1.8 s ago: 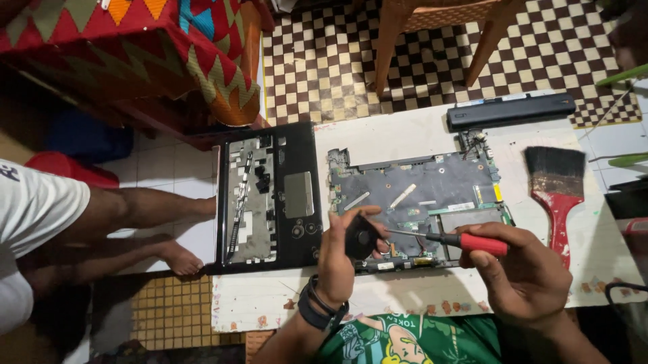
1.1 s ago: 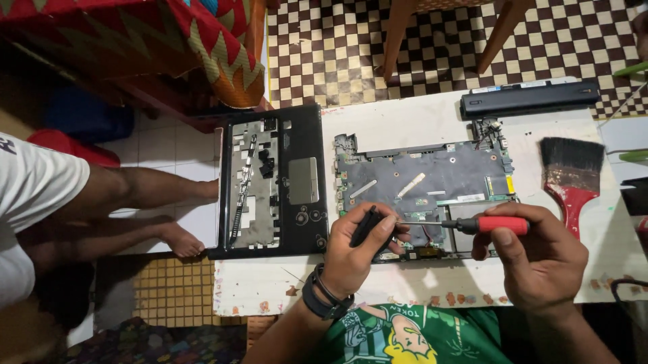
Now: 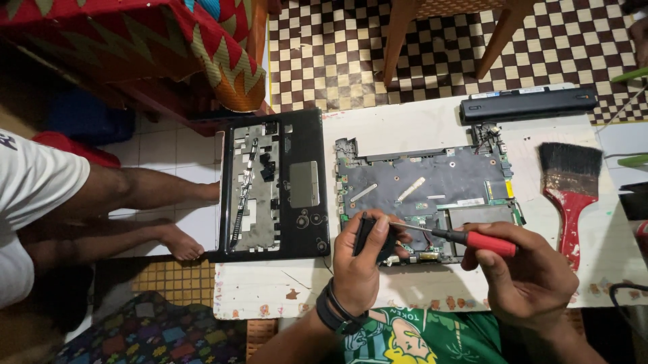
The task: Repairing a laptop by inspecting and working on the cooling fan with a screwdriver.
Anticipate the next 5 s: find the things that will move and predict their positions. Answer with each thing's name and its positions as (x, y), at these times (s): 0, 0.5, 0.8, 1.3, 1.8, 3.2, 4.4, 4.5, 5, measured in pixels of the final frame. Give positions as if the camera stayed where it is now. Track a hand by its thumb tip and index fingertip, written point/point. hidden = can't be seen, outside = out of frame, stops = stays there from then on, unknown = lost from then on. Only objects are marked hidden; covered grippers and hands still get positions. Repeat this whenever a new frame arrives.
red-handled screwdriver: (458, 238) (455, 238) (452, 243) (452, 236) (447, 238) (451, 252) stops
left hand: (384, 223)/(391, 223) (381, 224)/(387, 221) (380, 223)/(387, 222) (378, 223)/(385, 222) (373, 223)/(381, 222) (334, 222)/(396, 231) stops
right hand: (481, 255)/(489, 228) (478, 255)/(483, 230) (473, 259)/(480, 235) (478, 249)/(476, 229) (471, 253)/(469, 233) (477, 263)/(477, 241) stops

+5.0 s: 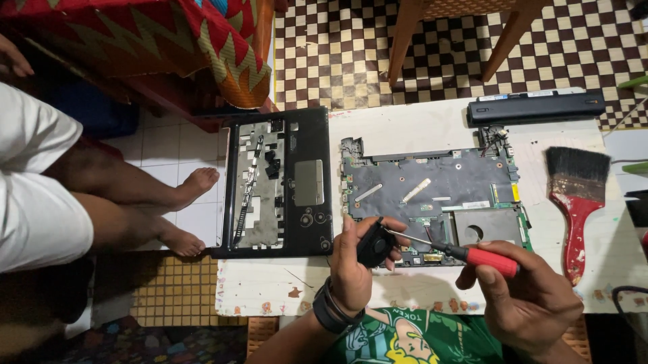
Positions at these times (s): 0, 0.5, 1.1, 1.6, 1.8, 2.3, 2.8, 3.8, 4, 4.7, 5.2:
left hand: (344, 221)/(404, 230) (353, 225)/(403, 229) (359, 227)/(403, 229) (364, 229)/(402, 230) (364, 228)/(402, 229) (368, 228)/(406, 229) (353, 221)/(404, 228) (351, 222)/(405, 230) (352, 221)/(406, 230) (360, 227)/(403, 229) (366, 231)/(404, 228)
right hand: (481, 267)/(484, 244) (478, 270)/(487, 246) (483, 271)/(499, 245) (491, 273)/(476, 256) (475, 272)/(471, 246) (485, 253)/(491, 222) (480, 268)/(478, 245) (476, 269)/(477, 249) (475, 269)/(476, 249) (469, 265)/(465, 257) (485, 271)/(488, 244)

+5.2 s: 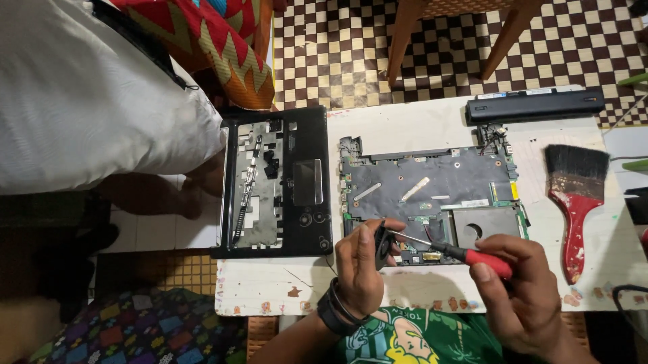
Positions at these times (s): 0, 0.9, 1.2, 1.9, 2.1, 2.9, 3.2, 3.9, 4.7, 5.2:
black laptop cooling fan: (382, 246) (383, 242) (384, 241) (388, 242) (390, 242) (393, 242) (388, 242) (389, 246) (396, 257) (394, 249)
red-handled screwdriver: (454, 252) (451, 250) (451, 248) (457, 241) (458, 248) (458, 243) (455, 242) (480, 251) (471, 261) (460, 258)
left hand: (365, 230)/(403, 227) (367, 231)/(401, 222) (370, 230)/(400, 221) (374, 232)/(405, 225) (377, 232)/(406, 225) (381, 232)/(412, 229) (367, 222)/(409, 227) (399, 228)/(411, 241) (397, 237)/(417, 242) (380, 232)/(409, 231)
right hand: (484, 269)/(487, 242) (485, 254)/(478, 265) (479, 264)/(480, 252) (496, 252)/(490, 221) (485, 246)/(481, 276) (487, 239)/(481, 252) (480, 251)/(472, 235) (505, 257)/(512, 240) (501, 272)/(495, 255) (478, 278)/(479, 250)

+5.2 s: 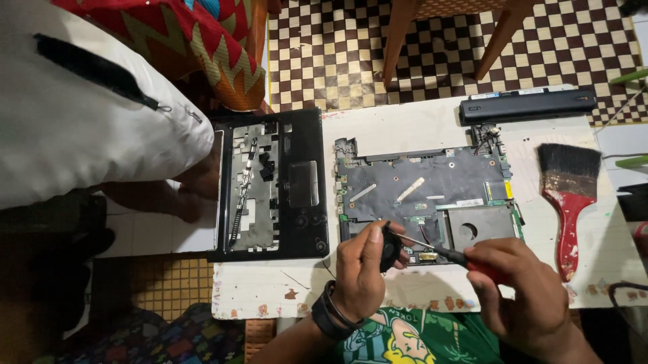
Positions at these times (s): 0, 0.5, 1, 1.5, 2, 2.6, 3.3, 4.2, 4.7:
red-handled screwdriver: (455, 257) (453, 249) (454, 245) (454, 247) (456, 251) (471, 259) (463, 259) (456, 266) (453, 258)
right hand: (473, 277)/(474, 249) (478, 268)/(485, 243) (489, 253)/(481, 248) (490, 270)/(487, 228) (484, 267)/(475, 246) (504, 273)/(498, 252) (491, 275)/(486, 251) (487, 286)/(477, 270) (491, 260)/(470, 251)

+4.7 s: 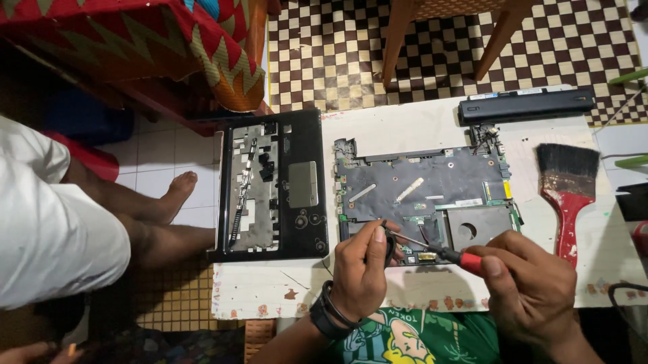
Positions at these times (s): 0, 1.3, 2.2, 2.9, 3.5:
red-handled screwdriver: (452, 256) (451, 246) (452, 251) (455, 246) (465, 257)
left hand: (378, 232)/(400, 230) (384, 230)/(401, 233) (390, 232)/(404, 230) (395, 235)/(409, 236) (380, 225)/(394, 234)
right hand: (490, 258)/(468, 249) (474, 258)/(476, 241) (475, 252)/(487, 268) (482, 242)/(477, 254) (503, 263)/(490, 266)

